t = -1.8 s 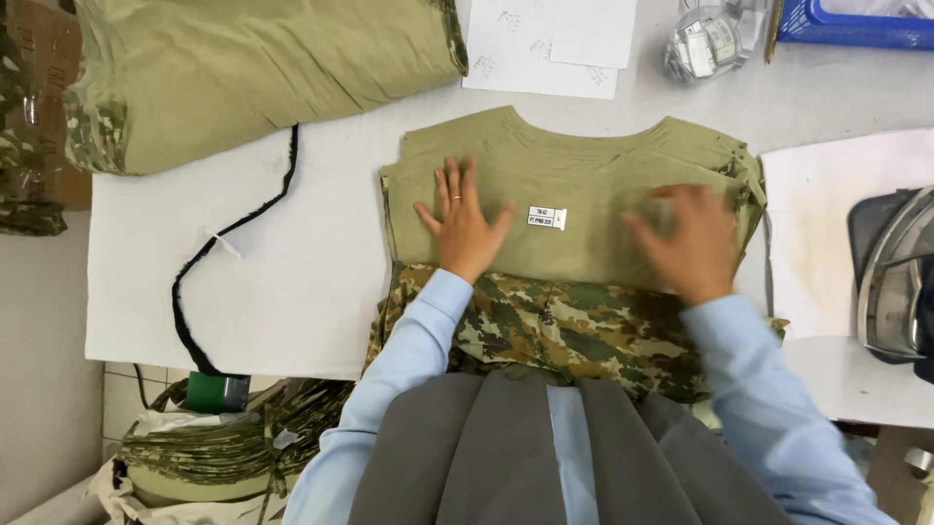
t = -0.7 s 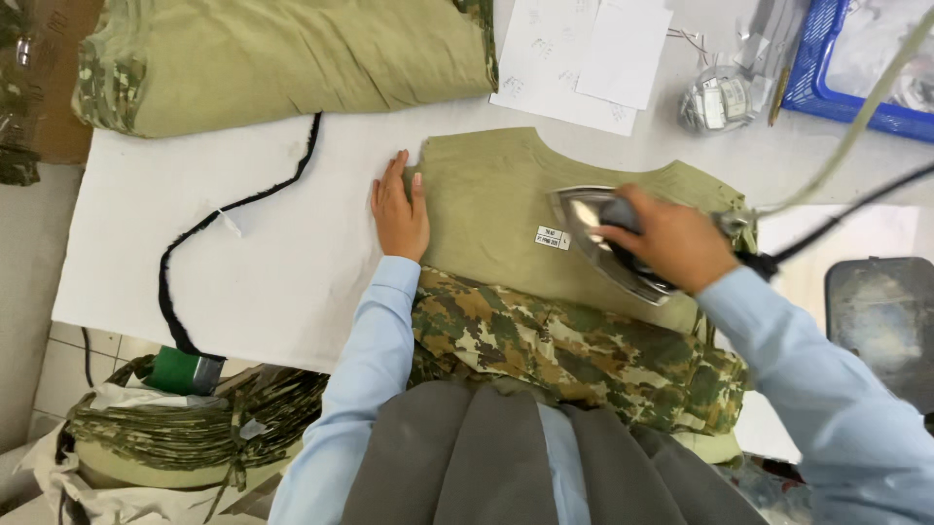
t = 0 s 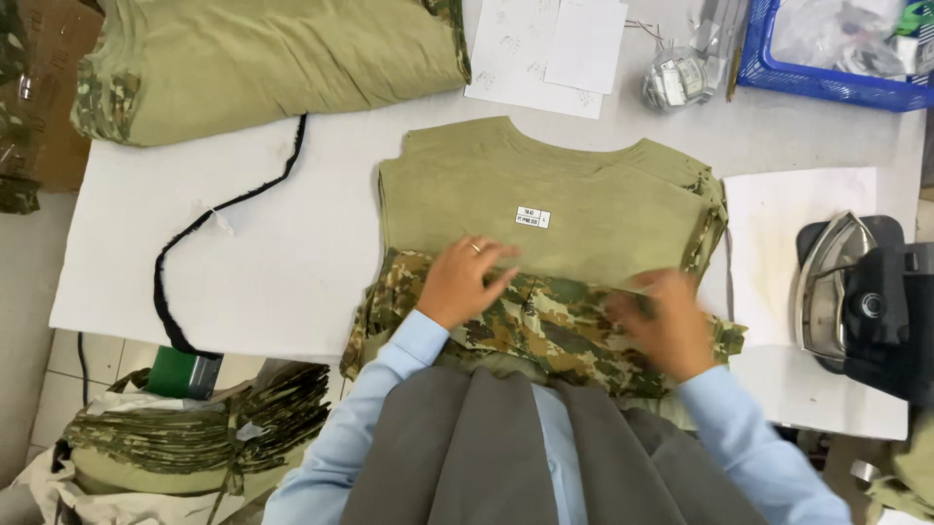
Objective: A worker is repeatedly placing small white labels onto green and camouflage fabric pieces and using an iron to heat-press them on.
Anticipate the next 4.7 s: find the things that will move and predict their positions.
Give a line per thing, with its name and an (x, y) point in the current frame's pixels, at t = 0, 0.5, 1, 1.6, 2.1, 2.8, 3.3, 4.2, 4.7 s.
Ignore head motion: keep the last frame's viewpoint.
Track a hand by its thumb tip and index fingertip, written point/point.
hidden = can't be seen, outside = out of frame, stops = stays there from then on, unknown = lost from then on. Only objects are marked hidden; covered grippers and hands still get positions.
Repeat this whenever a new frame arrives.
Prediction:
green and camouflage fabric piece: (543, 321) (543, 313) (552, 236) (561, 216) (550, 222) stops
small white label: hidden hidden hidden hidden hidden (718, 64) (713, 65) (537, 219) (541, 217)
left hand: (519, 282)/(518, 261) (482, 324)/(496, 316) (453, 173)/(445, 172) (476, 168)/(472, 140) (493, 195)/(476, 156) (493, 196)/(475, 155) (493, 196)/(475, 156) (520, 222)/(483, 163) (523, 223)/(483, 163)
right hand: (619, 308)/(636, 285) (599, 332)/(605, 316) (655, 196)/(657, 211) (663, 196)/(681, 182) (690, 100)/(688, 92) (702, 87)/(715, 95) (697, 85)/(711, 95) (547, 232)/(575, 220) (556, 231)/(588, 224)

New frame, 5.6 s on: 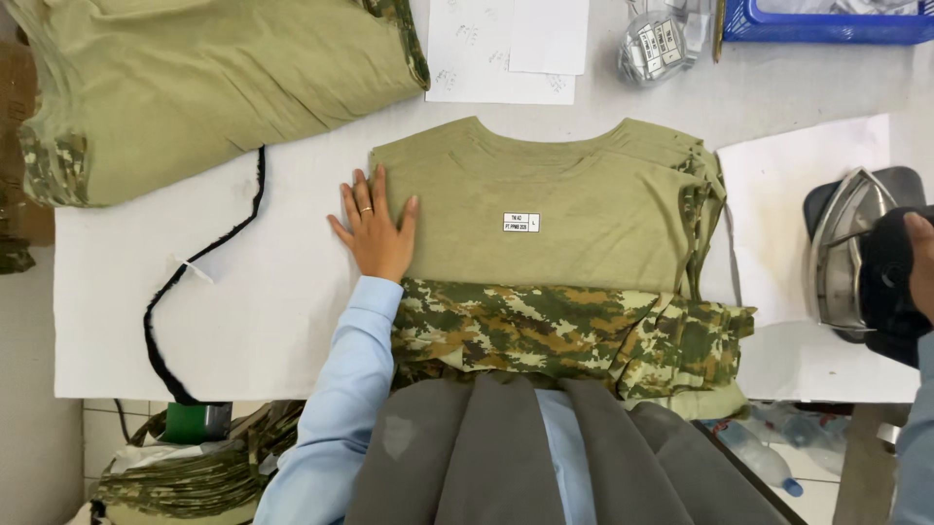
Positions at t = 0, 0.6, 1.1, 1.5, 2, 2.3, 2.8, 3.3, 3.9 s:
black steam iron: (627, 234) (493, 218) (881, 246) (888, 262) stops
green and camouflage fabric piece: hidden hidden hidden (541, 341) (541, 327) (541, 296) (542, 240) (521, 239) (541, 229)
left hand: (417, 207)/(383, 176) (378, 207)/(338, 187) (392, 207)/(350, 185) (438, 245)/(421, 216) (488, 342)/(490, 326) (419, 307)/(427, 287) (423, 184)/(421, 178) (427, 222)/(403, 190) (446, 215)/(429, 173)

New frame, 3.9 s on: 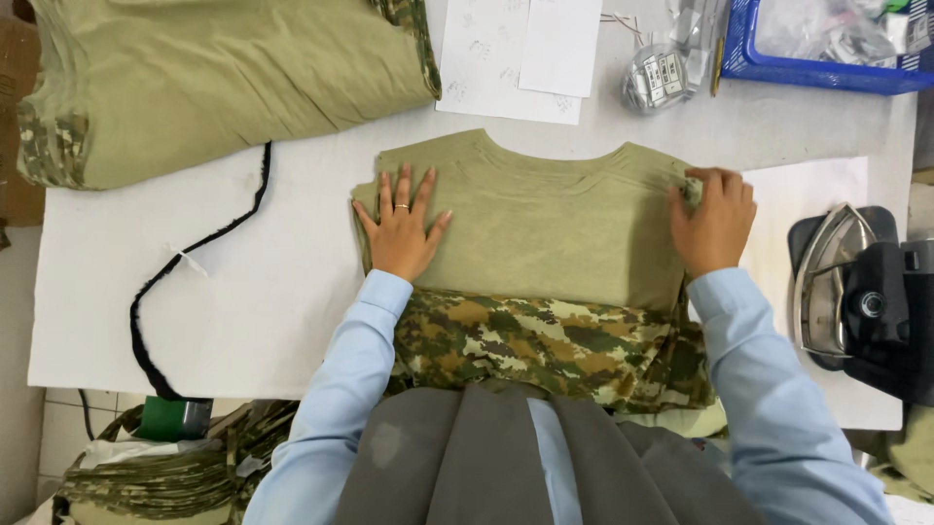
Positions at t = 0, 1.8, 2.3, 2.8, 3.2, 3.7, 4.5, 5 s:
black steam iron: (867, 295) (867, 295) (864, 303) (551, 238) (647, 246) (856, 289) stops
green and camouflage fabric piece: hidden hidden hidden hidden hidden (539, 344) (528, 340) (537, 248)
left hand: (448, 225)/(434, 183) (508, 250)/(474, 194) (418, 217)/(392, 182) (382, 213)/(378, 184) (375, 215)/(374, 190) (389, 223)/(381, 196) (485, 353)/(490, 339) (429, 210)/(415, 204)
right hand: (671, 199)/(694, 185) (537, 251)/(569, 229) (902, 228)/(889, 255) (511, 259)/(516, 228) (622, 240)/(629, 214) (832, 238)/(923, 206) (574, 369)/(582, 351) (641, 218)/(654, 220)

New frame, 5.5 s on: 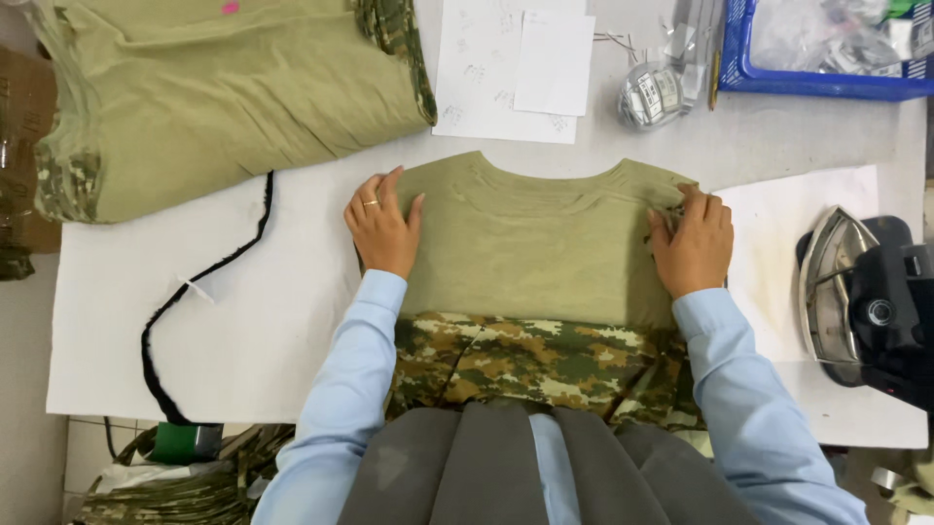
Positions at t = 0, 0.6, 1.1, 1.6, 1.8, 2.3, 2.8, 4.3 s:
left hand: (425, 201)/(409, 184) (476, 238)/(461, 195) (477, 236)/(459, 195) (511, 268)/(459, 208) (509, 269)/(460, 207) (511, 264)/(463, 204) (427, 222)/(395, 188) (479, 280)/(476, 256)
right hand: (653, 219)/(681, 198) (643, 97)/(663, 95) (552, 271)/(558, 255) (547, 266)/(575, 257) stops

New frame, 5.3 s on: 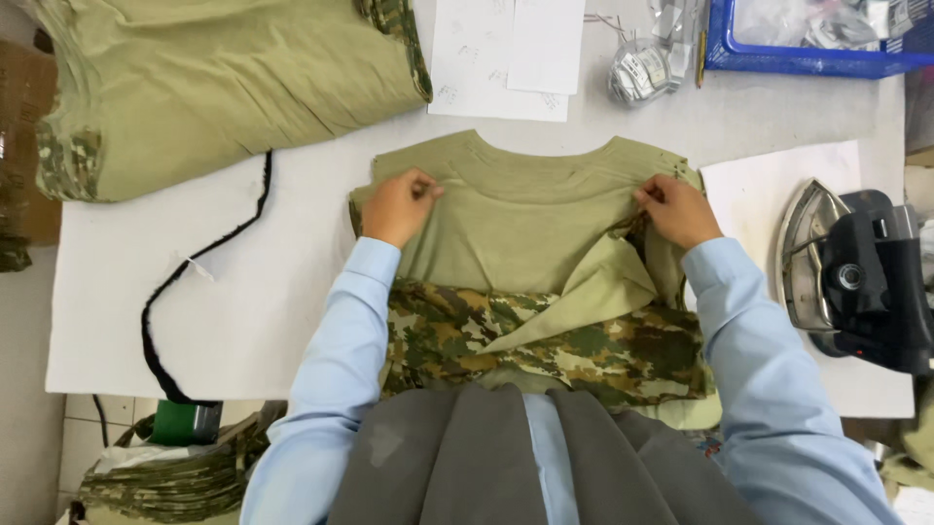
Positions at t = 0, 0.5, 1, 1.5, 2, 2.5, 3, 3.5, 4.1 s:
left hand: (440, 200)/(431, 198) (438, 193)/(427, 185) (592, 247)/(612, 218) (587, 242)/(613, 210) (605, 254)/(628, 227) (608, 263)/(629, 232) (573, 308)/(567, 276) (476, 332)/(496, 320) (380, 229)/(381, 224)
right hand: (634, 199)/(640, 201) (617, 194)/(632, 189) (654, 249)/(665, 242) (632, 235)/(641, 215) (685, 229)/(696, 225) (688, 222)/(702, 226) (612, 262)/(622, 242) (617, 363)/(618, 348) (654, 184)/(663, 174)

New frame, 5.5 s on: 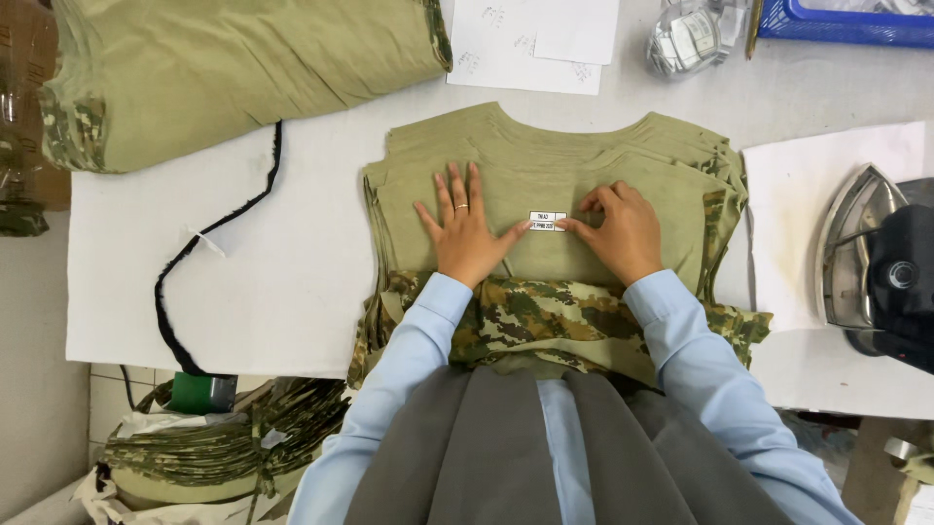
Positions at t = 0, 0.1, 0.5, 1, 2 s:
black steam iron: (886, 262) (886, 262) (886, 262) (888, 262) (781, 227)
left hand: (528, 233)/(474, 174) (530, 236)/(474, 172) (534, 235)/(477, 170) (436, 194)/(408, 159) (395, 192)/(385, 168)
right hand: (564, 234)/(589, 220) (566, 235)/(590, 220) (567, 234)/(591, 220) (918, 213)/(912, 222) (766, 191)/(801, 188)

